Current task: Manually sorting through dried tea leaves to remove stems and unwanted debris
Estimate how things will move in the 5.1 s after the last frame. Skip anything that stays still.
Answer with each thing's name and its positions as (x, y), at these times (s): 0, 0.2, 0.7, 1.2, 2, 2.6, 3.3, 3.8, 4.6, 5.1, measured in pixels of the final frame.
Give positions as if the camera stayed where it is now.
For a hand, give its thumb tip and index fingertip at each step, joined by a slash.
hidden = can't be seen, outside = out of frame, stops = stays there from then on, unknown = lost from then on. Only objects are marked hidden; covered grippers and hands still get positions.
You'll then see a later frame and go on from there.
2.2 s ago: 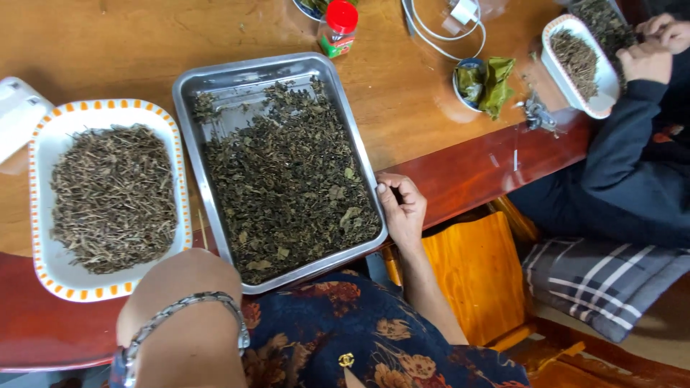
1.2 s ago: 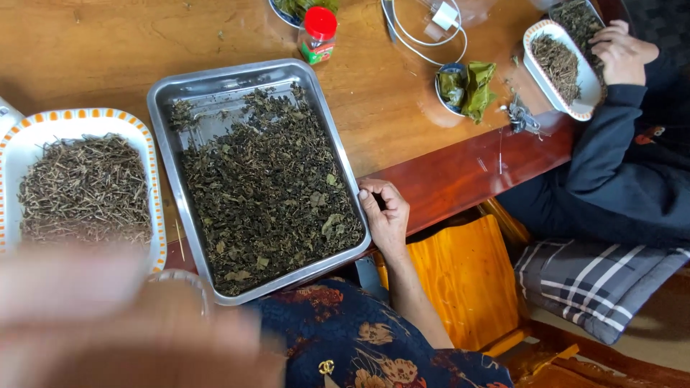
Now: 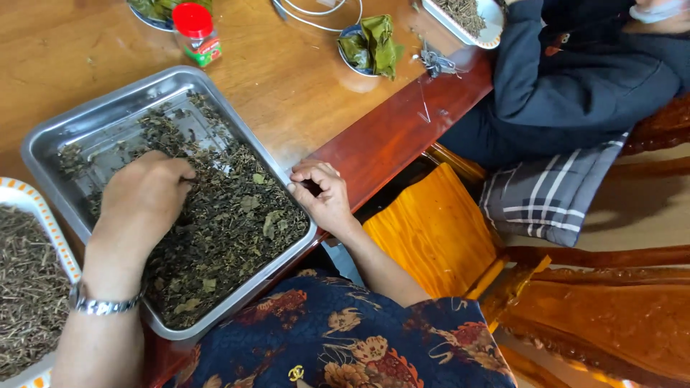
pile of dried tea leaves: (205, 221) (205, 220) (205, 227) (203, 224) (205, 225) (196, 226) (201, 232) (191, 234) (195, 231) (188, 238)
left hand: (181, 186)/(192, 183) (160, 196)/(158, 156) (184, 193)/(177, 179) (161, 179)/(171, 174) (167, 204)/(171, 196) (139, 196)/(146, 199) (166, 193)/(161, 189) (144, 204)/(153, 213) (126, 202)/(128, 199) (133, 189)/(143, 183)
right hand: (288, 185)/(291, 180) (282, 175)/(283, 169) (210, 184)/(211, 177) (214, 179)/(215, 177) (211, 187)/(208, 188) (218, 174)/(210, 168) (167, 178)/(170, 176) (197, 174)/(185, 169) (169, 178)/(160, 178) (186, 154)/(179, 154)

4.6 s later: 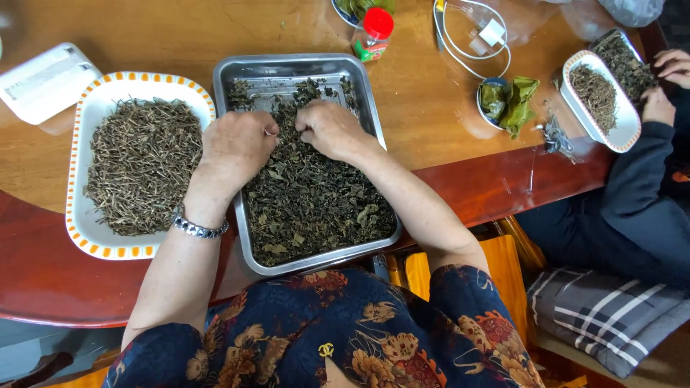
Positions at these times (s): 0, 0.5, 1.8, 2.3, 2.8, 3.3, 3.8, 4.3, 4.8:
left hand: (274, 138)/(275, 137) (293, 131)/(300, 129) (304, 102)/(303, 98) (307, 118)/(302, 117) (286, 134)/(284, 130) (290, 132)/(287, 126) (284, 124)/(286, 115) (263, 104)/(266, 89) (271, 112)/(280, 109)
right hand: (304, 134)/(298, 132) (335, 122)/(330, 119) (329, 125)/(329, 130) (343, 119)/(344, 114) (310, 144)/(305, 132) (326, 126)/(321, 125) (339, 117)/(333, 113) (294, 121)/(291, 115) (312, 99)/(318, 104)

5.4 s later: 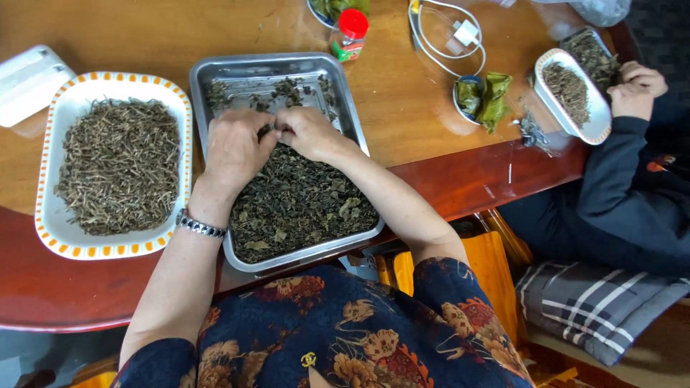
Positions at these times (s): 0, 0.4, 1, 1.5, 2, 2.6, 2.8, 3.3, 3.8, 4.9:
left hand: (275, 132)/(275, 119) (279, 144)/(276, 130) (276, 147)/(275, 142) (279, 144)/(276, 140) (276, 144)/(271, 143) (283, 128)/(280, 127) (278, 125)/(277, 123) (272, 118)/(277, 120) (264, 116)/(271, 109) (242, 104)/(246, 93)
right hand: (281, 141)/(278, 136) (285, 143)/(284, 136) (291, 128)/(293, 130) (294, 134)/(291, 138) (294, 156)/(291, 150) (292, 143)/(295, 145) (299, 115)/(308, 124) (304, 113)/(309, 124) (324, 86)/(302, 97) (258, 177)/(254, 170)

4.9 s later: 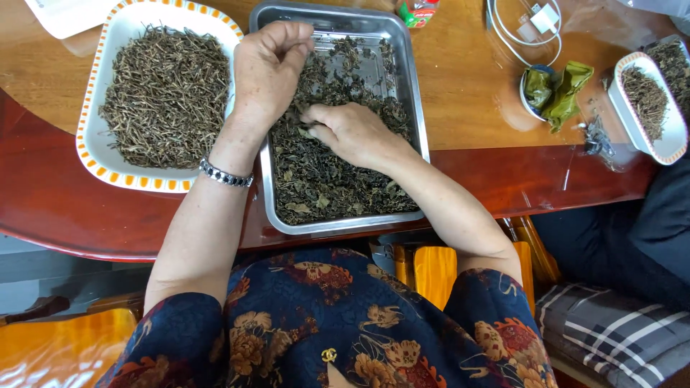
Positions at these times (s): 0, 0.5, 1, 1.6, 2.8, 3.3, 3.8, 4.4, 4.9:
pile of dried tea leaves: (339, 145) (345, 147) (343, 147) (343, 148) (343, 148) (343, 148) (343, 148) (341, 143) (343, 131)
left hand: (307, 44)/(315, 31) (303, 40)/(307, 26) (304, 53)/(316, 44) (352, 79)/(353, 76) (314, 43)/(320, 40) (350, 79)/(352, 67) (356, 85)/(355, 84) (338, 72)/(335, 75) (324, 53)/(326, 55)
right hand: (309, 130)/(304, 122) (310, 78)/(306, 69) (338, 78)/(336, 79) (346, 87)/(351, 92) (365, 72)/(369, 83) (372, 87)/(380, 93) (358, 94)/(365, 99) (347, 174)/(346, 133) (300, 160)/(292, 110)

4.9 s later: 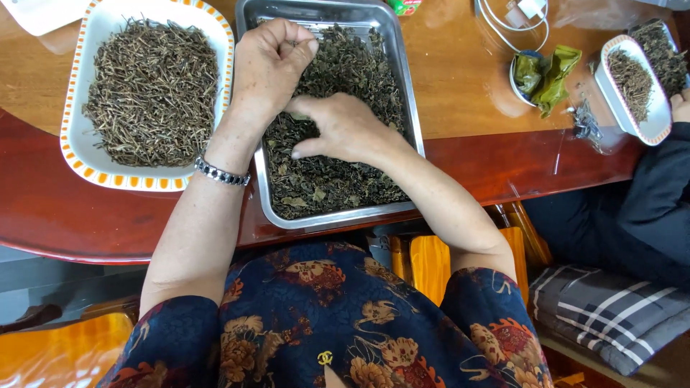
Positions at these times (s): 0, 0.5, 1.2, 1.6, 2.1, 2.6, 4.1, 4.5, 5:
left hand: (314, 42)/(316, 45) (310, 38)/(311, 40) (311, 39)/(311, 43) (313, 40)/(313, 45) (316, 44)/(316, 47) (332, 72)/(331, 74) (334, 129)/(344, 105) (300, 89)/(307, 87) (329, 107)/(333, 107)
right hand: (294, 154)/(283, 103) (354, 95)/(353, 74) (306, 128)/(304, 128) (293, 122)/(290, 124) (321, 113)/(322, 118) (362, 96)/(370, 100) (371, 106)/(374, 84) (375, 106)/(373, 112) (351, 110)/(347, 114)

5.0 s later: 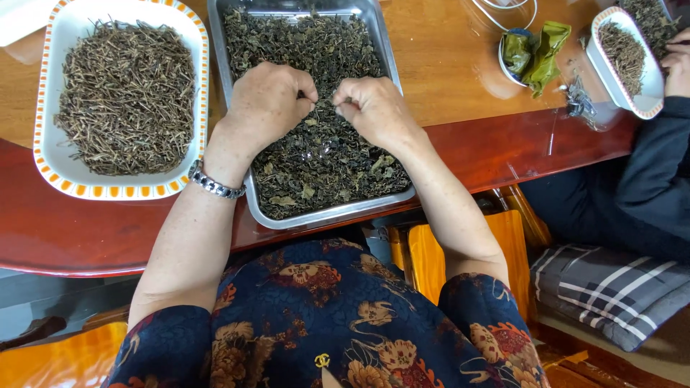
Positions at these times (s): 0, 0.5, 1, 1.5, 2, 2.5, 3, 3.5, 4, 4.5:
pile of dried tea leaves: (314, 113) (315, 114) (310, 116) (305, 119) stops
left hand: (316, 103)/(320, 103) (323, 111)/(318, 118) (302, 109)/(307, 123) (301, 118)/(305, 114) (302, 110)/(303, 100) (306, 110)/(305, 100) (305, 108)/(303, 95) (302, 105)/(301, 92) (303, 104)/(292, 116) (294, 105)/(289, 110)
right hand: (338, 105)/(334, 109) (378, 89)/(375, 93) (391, 93)/(394, 113) (371, 107)/(372, 118) (359, 129)/(354, 131) (364, 97)/(361, 107) (376, 109)/(371, 89) (354, 110)/(339, 107) (332, 63)/(334, 76) (318, 59)/(313, 59)

